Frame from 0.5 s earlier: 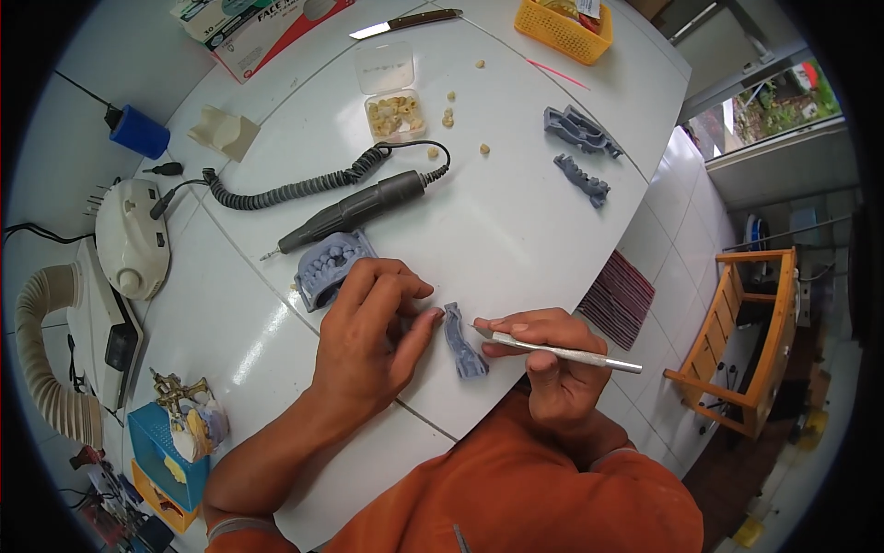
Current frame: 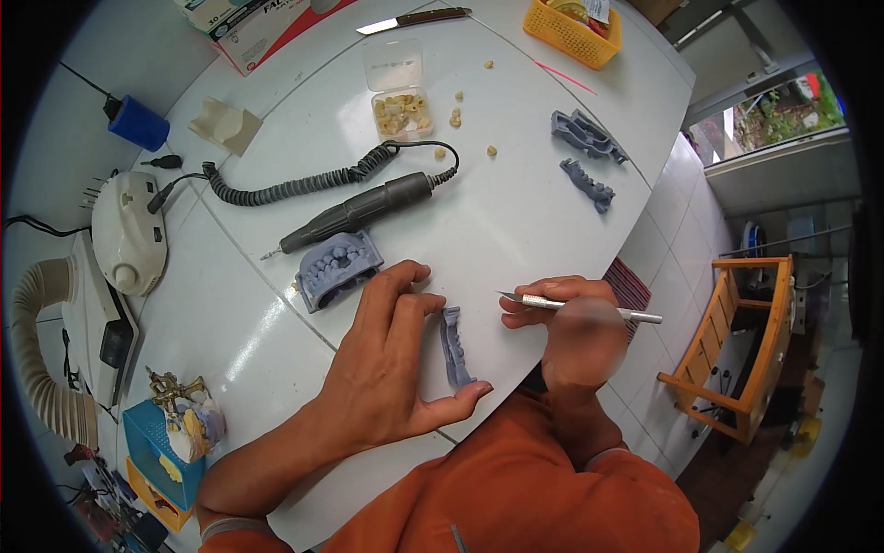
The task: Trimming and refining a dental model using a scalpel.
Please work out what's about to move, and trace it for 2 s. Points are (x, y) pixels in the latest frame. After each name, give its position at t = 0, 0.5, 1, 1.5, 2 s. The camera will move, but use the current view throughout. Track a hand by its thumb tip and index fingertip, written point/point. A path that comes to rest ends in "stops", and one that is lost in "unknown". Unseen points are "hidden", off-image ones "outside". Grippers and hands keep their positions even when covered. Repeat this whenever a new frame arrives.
silver metal scalpel: (580, 308) (581, 308) (579, 321) (569, 323) (566, 325)
left hand: (480, 390)/(435, 301) (463, 373)/(465, 304) (445, 349)/(448, 318) stops
right hand: (571, 312)/(547, 286) (574, 313)/(549, 289) (563, 329)/(539, 312) (543, 331)/(525, 314) (538, 331)/(520, 315)

